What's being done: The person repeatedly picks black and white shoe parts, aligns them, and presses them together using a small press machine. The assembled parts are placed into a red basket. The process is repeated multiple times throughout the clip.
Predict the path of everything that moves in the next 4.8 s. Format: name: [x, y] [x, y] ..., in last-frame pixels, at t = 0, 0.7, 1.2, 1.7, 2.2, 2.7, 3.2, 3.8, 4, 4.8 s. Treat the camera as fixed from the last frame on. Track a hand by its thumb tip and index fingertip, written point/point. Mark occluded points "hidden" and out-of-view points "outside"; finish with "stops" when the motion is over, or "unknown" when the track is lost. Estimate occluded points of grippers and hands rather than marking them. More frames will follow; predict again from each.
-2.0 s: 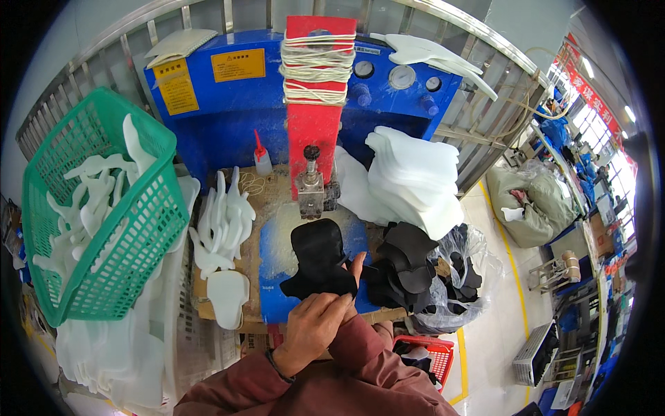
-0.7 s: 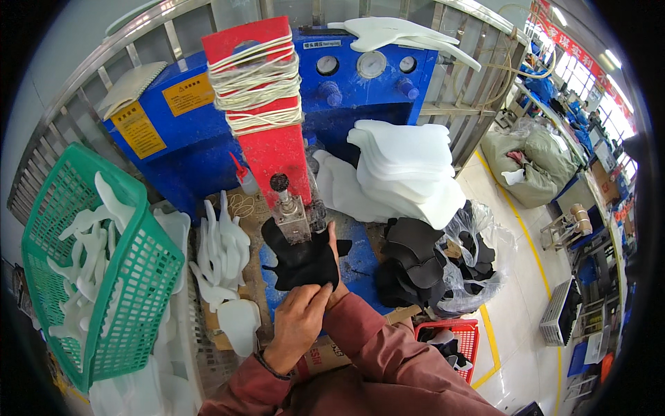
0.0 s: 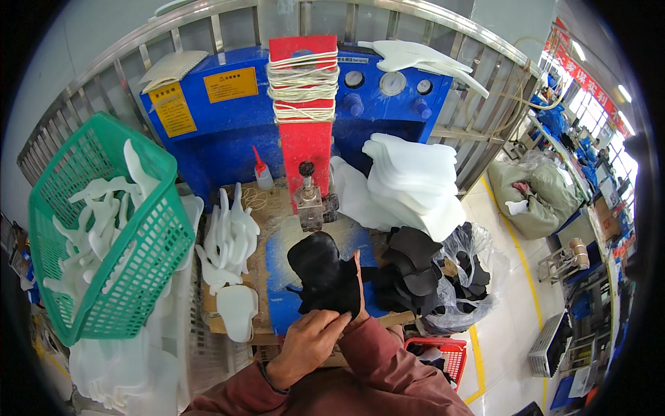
black fabric shoe part: [324, 276] [344, 263] [312, 258] [311, 272] [347, 266] [321, 260] [322, 267] [349, 261] [348, 267] [349, 284]
white foam shoe pad: [237, 309] [237, 309] [237, 309] [237, 309] [237, 309] [237, 309] [237, 309] [238, 306] [236, 308] [224, 316]
left hand: [336, 329]/[347, 314] [347, 316]/[359, 302] [323, 301]/[331, 292] [327, 321]/[336, 309] [282, 315]/[281, 299] [236, 305]/[232, 289] [236, 302]/[234, 288] [235, 297]/[235, 286] [231, 295]/[230, 287] [215, 303]/[214, 294]
right hand: [354, 251]/[312, 250] [382, 243]/[341, 232] [345, 229]/[304, 229] [344, 246]/[301, 244] [384, 241]/[346, 227] [353, 228]/[309, 224] [353, 236]/[308, 234] [385, 237]/[343, 222] [386, 241]/[344, 227] [385, 256]/[343, 249]

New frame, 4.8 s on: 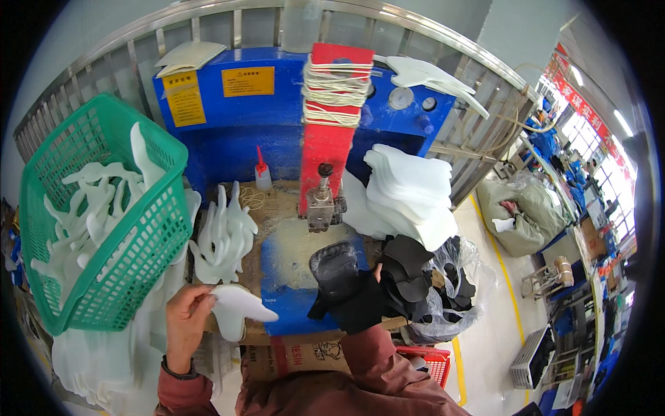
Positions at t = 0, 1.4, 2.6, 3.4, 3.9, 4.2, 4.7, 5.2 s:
black fabric shoe part: [345, 287] [327, 314] [334, 320] [345, 321] [357, 321] [340, 330] [331, 326] [327, 322]
white foam shoe pad: [238, 309] [350, 304] [358, 294] [352, 294] [335, 303] [356, 305] [395, 314] [397, 322]
left hand: [210, 299]/[210, 290] [294, 283]/[291, 275] [316, 308]/[324, 287] [312, 301]/[312, 283] [304, 301]/[300, 303] [297, 299]/[292, 304] [292, 295]/[290, 295] [278, 284]/[263, 259]
right hand: [380, 262]/[341, 253] [344, 290]/[307, 285] [343, 290]/[310, 288] [357, 291]/[322, 284] [374, 291]/[326, 283] [353, 292]/[319, 289] [340, 288]/[315, 287] [331, 292]/[299, 288]

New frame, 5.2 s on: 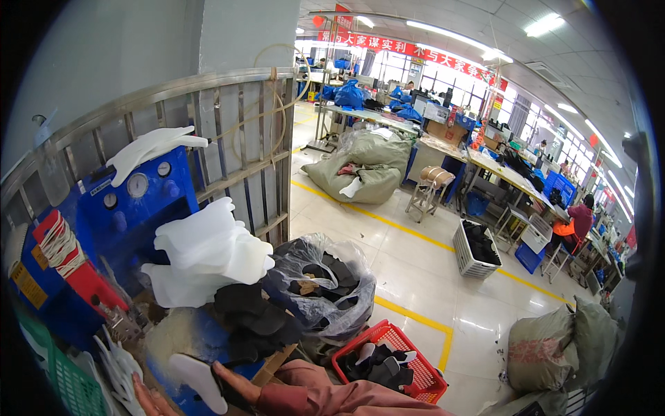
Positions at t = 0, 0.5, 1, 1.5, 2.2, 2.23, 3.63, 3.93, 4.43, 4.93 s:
black fabric shoe part: [230, 392] [226, 375] [387, 363] [399, 391] hidden hidden hidden hidden hidden hidden
white foam shoe pad: [199, 381] [200, 343] [366, 325] [396, 374] hidden hidden hidden hidden hidden hidden
black fabric shoe part: [249, 310] [249, 310] [249, 310] [249, 310] [249, 310] [249, 310] [209, 400] [182, 392] [192, 391] [193, 377]
left hand: [160, 389]/[141, 377] [265, 376]/[215, 357] [355, 414]/[356, 395] [300, 400]/[300, 391] [292, 395]/[287, 384] [292, 395]/[287, 384] [182, 402]/[173, 391] [188, 415]/[176, 390] [200, 404]/[200, 398] [218, 408]/[208, 392]
right hand: [205, 370]/[190, 380] [225, 359]/[205, 358] [394, 311]/[367, 310] [406, 361]/[403, 370] [285, 336]/[270, 311] [282, 336]/[266, 312] [251, 386]/[231, 394] [225, 394]/[207, 388] [220, 370]/[199, 389] [213, 349]/[181, 366]

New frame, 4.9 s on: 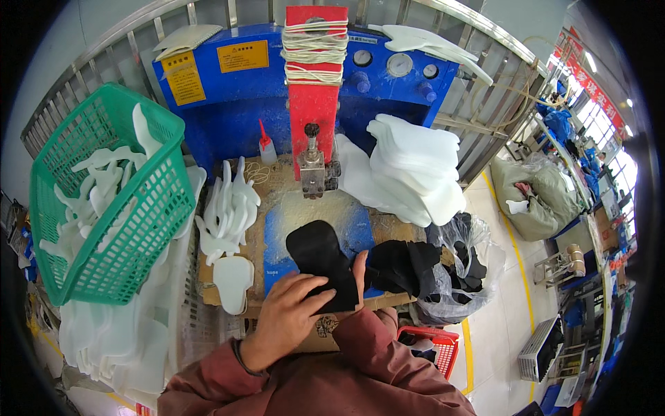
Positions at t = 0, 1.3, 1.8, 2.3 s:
black fabric shoe part: [324, 265] [337, 218] [304, 219] [316, 247]
left hand: [320, 309]/[331, 291] [336, 264]/[345, 253] [313, 264]/[321, 254] [320, 301]/[332, 288]
right hand: [363, 254]/[314, 245] [371, 193]/[332, 174] [341, 190]/[301, 179] [346, 218]/[301, 214]

